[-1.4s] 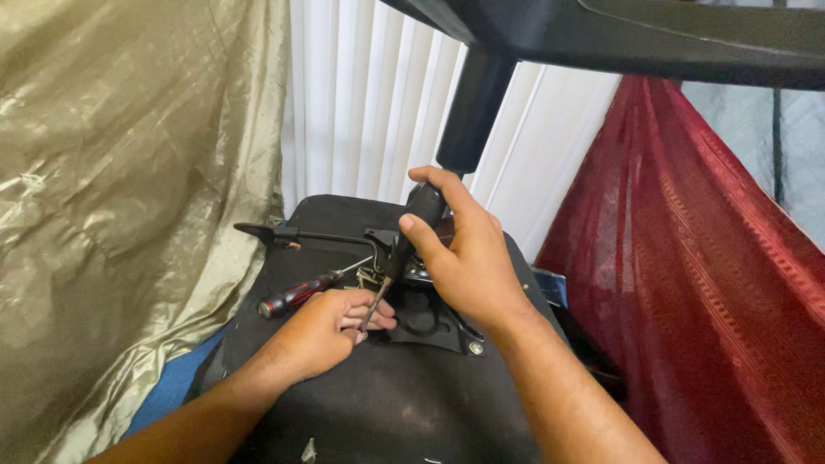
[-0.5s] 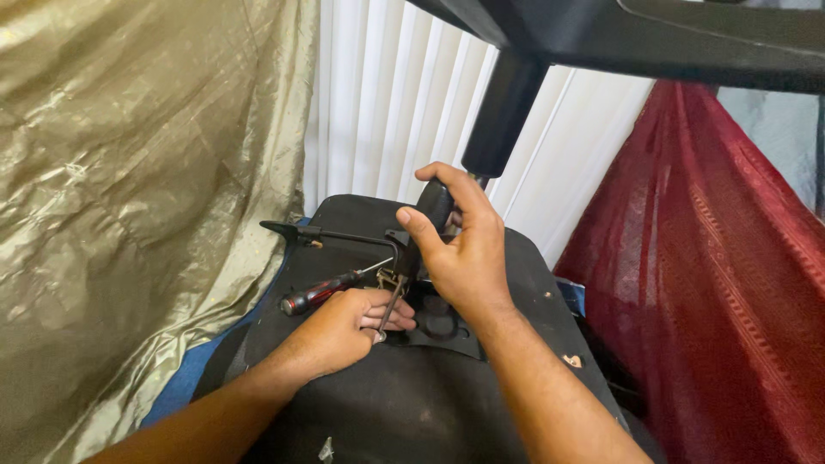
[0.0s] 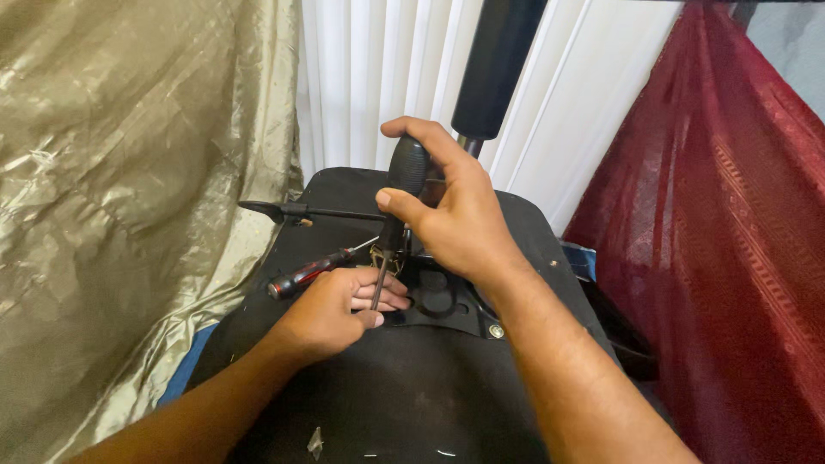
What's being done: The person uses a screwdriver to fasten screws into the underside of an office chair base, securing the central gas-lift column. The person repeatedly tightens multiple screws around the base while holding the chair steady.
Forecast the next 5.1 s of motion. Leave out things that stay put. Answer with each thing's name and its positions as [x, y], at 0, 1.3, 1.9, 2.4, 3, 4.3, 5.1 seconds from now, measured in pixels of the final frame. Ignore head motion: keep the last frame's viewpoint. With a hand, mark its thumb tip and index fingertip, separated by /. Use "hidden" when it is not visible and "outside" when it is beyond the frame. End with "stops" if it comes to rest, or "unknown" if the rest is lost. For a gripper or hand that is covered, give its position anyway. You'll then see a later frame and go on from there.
black-handled screwdriver: [394, 223] [391, 216] [391, 214] [390, 218] [378, 216] [419, 230] [396, 223]
right hand: [378, 198]/[382, 129] [393, 169]/[392, 120] [386, 161]/[382, 120] [383, 153]/[387, 129] [347, 156]/[366, 130] [415, 169]/[437, 156] [373, 171]/[392, 138]

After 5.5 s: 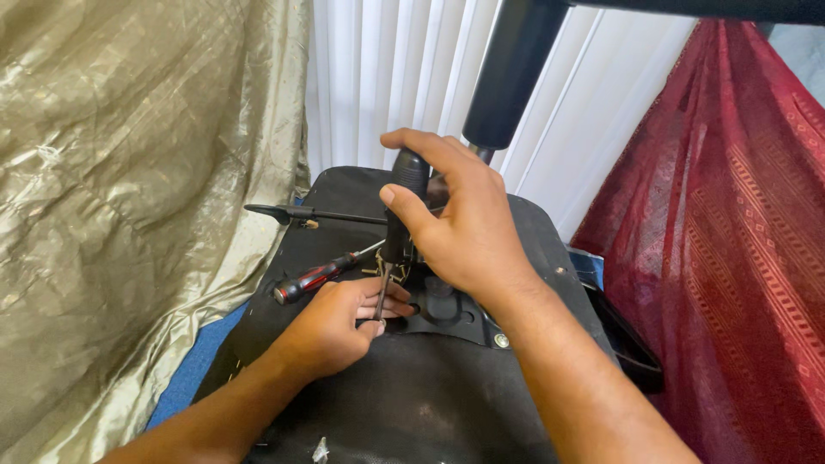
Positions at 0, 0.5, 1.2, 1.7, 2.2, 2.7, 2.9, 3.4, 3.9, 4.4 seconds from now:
black-handled screwdriver: [398, 229] [398, 228] [399, 225] [402, 225] [397, 231] [409, 235] [414, 237] [410, 233] [405, 233] [403, 231]
left hand: [377, 327]/[406, 300] [376, 325]/[407, 296] [374, 321]/[405, 297] [372, 322]/[406, 296] [366, 327]/[402, 291] [379, 324]/[404, 274] [405, 328]/[401, 292] [394, 318]/[415, 307] [375, 325]/[409, 306] [376, 324]/[410, 304]
right hand: [389, 193]/[387, 141] [390, 181]/[383, 134] [403, 173]/[389, 134] [394, 159]/[406, 139] [389, 181]/[393, 141] [423, 189]/[418, 152] [432, 193]/[430, 167] [402, 173]/[412, 145] [402, 198]/[402, 153] [419, 183]/[396, 142]

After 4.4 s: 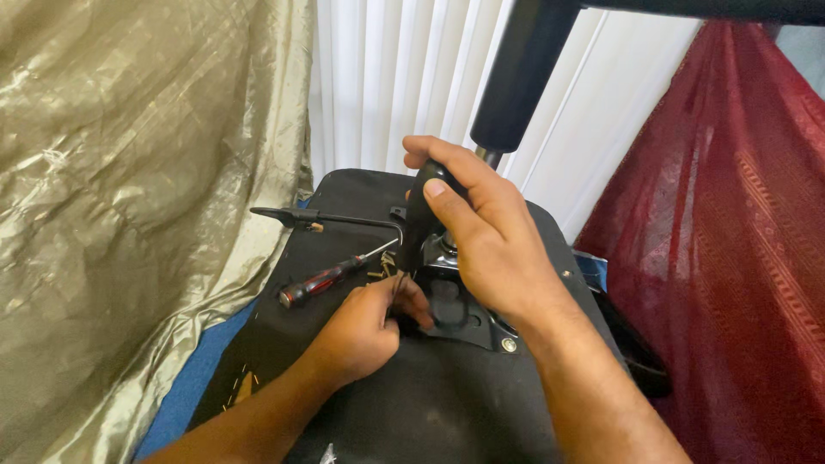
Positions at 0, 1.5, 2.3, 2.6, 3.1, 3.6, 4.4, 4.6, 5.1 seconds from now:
right hand: [430, 188]/[407, 146] [424, 183]/[418, 139] [417, 192]/[446, 149] [440, 179]/[445, 139] [413, 184]/[429, 153] [401, 195]/[417, 149] [400, 194]/[419, 145] [416, 187]/[428, 153] [398, 203]/[410, 144]

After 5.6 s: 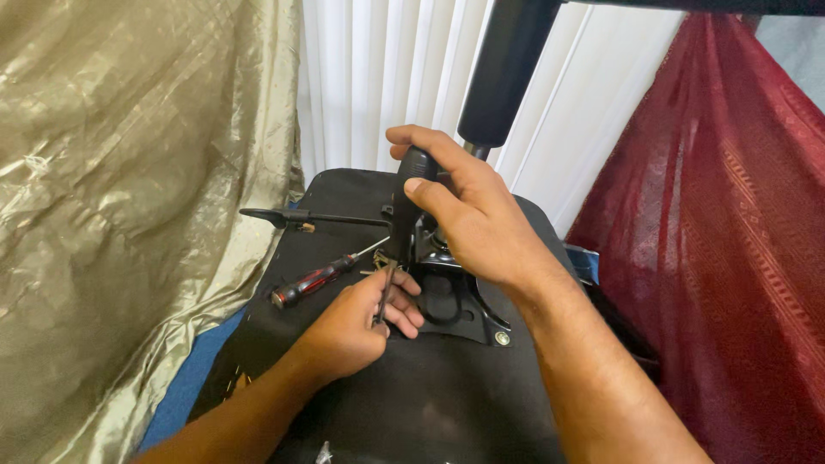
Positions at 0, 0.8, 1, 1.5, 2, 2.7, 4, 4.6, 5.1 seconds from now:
right hand: [410, 184]/[386, 137] [389, 188]/[379, 156] [404, 168]/[418, 159] [408, 170]/[397, 139] [417, 181]/[413, 132] [401, 193]/[410, 130] [426, 180]/[422, 133] [425, 172]/[445, 126] [392, 186]/[425, 152]

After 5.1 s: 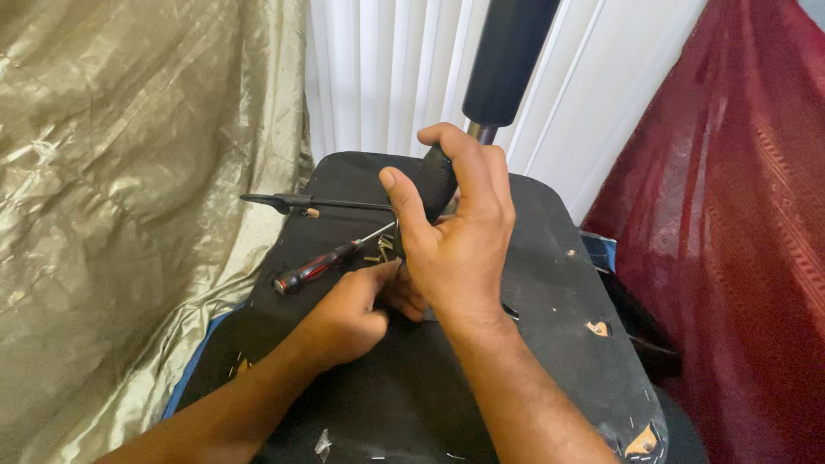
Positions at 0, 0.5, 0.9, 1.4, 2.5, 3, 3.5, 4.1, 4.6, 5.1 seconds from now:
black-handled screwdriver: [411, 222] [406, 219] [401, 216] [413, 228] [391, 229] [393, 224] [391, 221] [409, 215] [426, 226] [415, 226]
left hand: [370, 322]/[420, 297] [371, 318]/[417, 291] [373, 318]/[415, 288] [374, 318]/[414, 276] [371, 320]/[413, 285] [378, 319]/[417, 292] stops
right hand: [390, 171]/[425, 133] [393, 169]/[413, 137] [419, 155]/[394, 117] [401, 156]/[422, 149] [388, 209]/[359, 145] [366, 186]/[389, 139] [390, 199]/[373, 142] [424, 159]/[416, 116] [442, 157]/[458, 143] [397, 168]/[427, 143]

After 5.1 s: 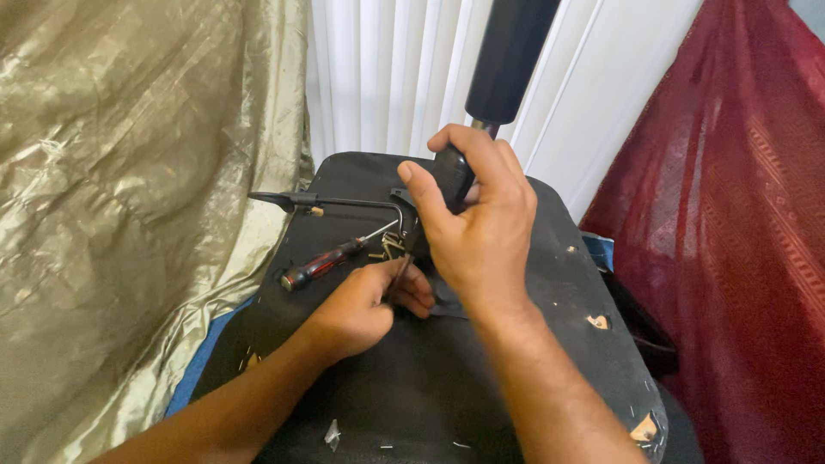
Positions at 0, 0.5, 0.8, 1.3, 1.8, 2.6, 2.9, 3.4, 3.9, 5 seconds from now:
black-handled screwdriver: [424, 222] [413, 214] [425, 218] [424, 220] [459, 221] [495, 238] [497, 238] [490, 241] [481, 245] [602, 287]
left hand: [376, 314]/[423, 290] [378, 314]/[421, 289] [383, 306]/[425, 287] [380, 310]/[423, 287] [374, 308]/[418, 285] [368, 273]/[385, 242] [366, 259]/[377, 240] [370, 267]/[385, 256] [375, 267]/[377, 253] [244, 221]/[267, 237]
right hand: [407, 165]/[436, 140] [408, 183]/[403, 115] [419, 163]/[446, 131] [424, 176]/[446, 132] [465, 182]/[507, 123] [495, 205]/[530, 160] [500, 210]/[530, 166] [493, 211]/[523, 161] [486, 223]/[518, 171] [578, 295]/[620, 304]

